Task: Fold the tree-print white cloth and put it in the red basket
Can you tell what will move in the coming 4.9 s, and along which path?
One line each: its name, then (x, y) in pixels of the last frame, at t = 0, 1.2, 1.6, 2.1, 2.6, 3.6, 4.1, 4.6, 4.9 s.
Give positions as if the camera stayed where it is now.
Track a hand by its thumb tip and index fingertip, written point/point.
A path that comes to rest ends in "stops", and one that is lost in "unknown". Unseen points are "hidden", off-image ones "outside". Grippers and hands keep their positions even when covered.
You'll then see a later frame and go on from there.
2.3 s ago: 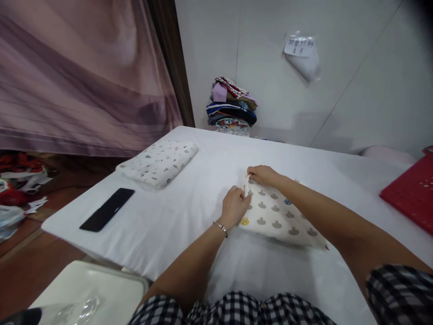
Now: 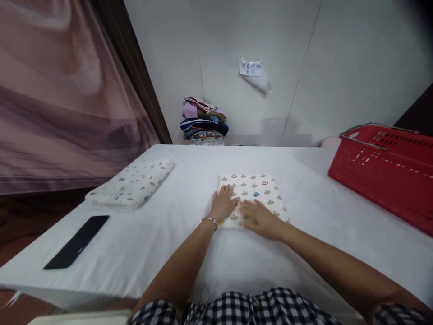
white tree-print cloth: (252, 198) (250, 199) (255, 198) (260, 199) (264, 200) (266, 201) (264, 200) (262, 194) (262, 196)
left hand: (238, 198)/(235, 188) (227, 194)/(217, 188) (231, 196)/(220, 192) (236, 197)/(227, 194) (239, 198)/(229, 192) (242, 192)/(233, 191) (241, 196)/(227, 189) (240, 189)/(235, 188) (238, 196)/(236, 195)
right hand: (241, 222)/(237, 207) (270, 190)/(263, 194) (275, 198)/(270, 192) (279, 197)/(275, 191) (283, 199)/(278, 190) (285, 200)/(280, 192) (284, 200)/(280, 192) (282, 192)/(280, 183) (284, 192)/(288, 185)

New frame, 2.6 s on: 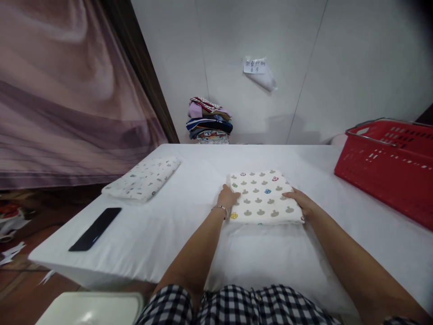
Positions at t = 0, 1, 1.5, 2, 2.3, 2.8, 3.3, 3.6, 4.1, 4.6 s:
left hand: (240, 195)/(230, 188) (243, 189)/(234, 188) (241, 193)/(229, 186) (240, 186)/(236, 185) (238, 192)/(237, 191) (232, 192)/(238, 195) (231, 204)/(234, 204) (239, 207)/(232, 199) (240, 208)/(229, 198) (230, 211)/(219, 197)
right hand: (283, 196)/(279, 187) (285, 197)/(281, 189) (284, 197)/(281, 189) (282, 189)/(282, 181) (285, 189)/(289, 182) (248, 218)/(244, 203) (246, 210)/(239, 201) (242, 223)/(234, 210) (288, 199)/(292, 194) (283, 208)/(284, 197)

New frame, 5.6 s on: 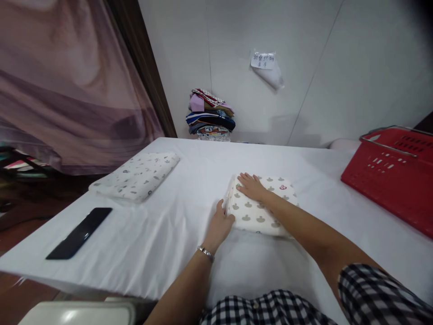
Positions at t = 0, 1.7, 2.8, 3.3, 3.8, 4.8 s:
white tree-print cloth: (262, 204) (243, 202) (238, 198) stops
right hand: (238, 188)/(238, 178) (268, 200)/(271, 191) (246, 221)/(241, 207) (244, 221)/(239, 208) (269, 185)/(264, 182) (254, 180)/(255, 183)

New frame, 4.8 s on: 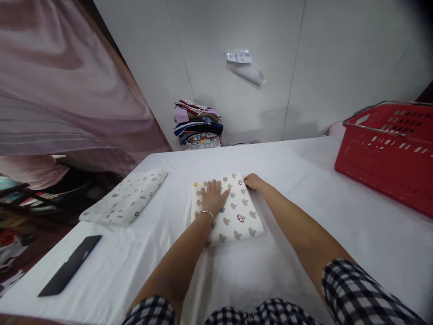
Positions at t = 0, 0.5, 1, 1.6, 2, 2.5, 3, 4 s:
white tree-print cloth: (225, 208) (226, 207) (227, 209) (229, 208) (228, 208) (237, 208) (255, 213) (258, 206)
left hand: (228, 190)/(220, 182) (238, 188)/(231, 177) (241, 191)/(237, 182) (228, 193)/(223, 184) (199, 208)/(191, 206) (211, 210)/(213, 211) (231, 222)/(234, 219) (257, 224)/(258, 216)
right hand: (243, 185)/(244, 188) (240, 182)/(239, 183) (241, 178)/(240, 175) (239, 178)/(245, 174) (243, 198)/(253, 185) (253, 199)/(259, 185) (267, 197)/(263, 176) (255, 245)/(244, 213)

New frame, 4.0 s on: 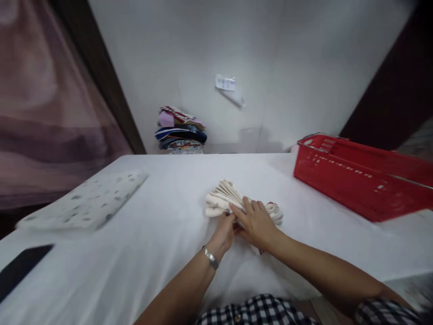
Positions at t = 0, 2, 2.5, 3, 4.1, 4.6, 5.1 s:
white tree-print cloth: (240, 202) (357, 139) (347, 156) (338, 174) hidden hidden hidden
white cloth with small animal and leaf print: (88, 200) (88, 200) (88, 200) (88, 200) (88, 200) (119, 198) (149, 195)
right hand: (238, 232)/(230, 205) (371, 141)/(367, 129) unknown

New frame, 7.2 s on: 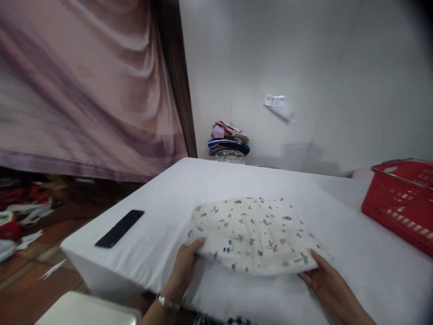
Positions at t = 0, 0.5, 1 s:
white cloth with small animal and leaf print: (256, 235) (252, 245) (252, 245)
left hand: (204, 239)/(203, 234) (155, 268)/(154, 272) outside

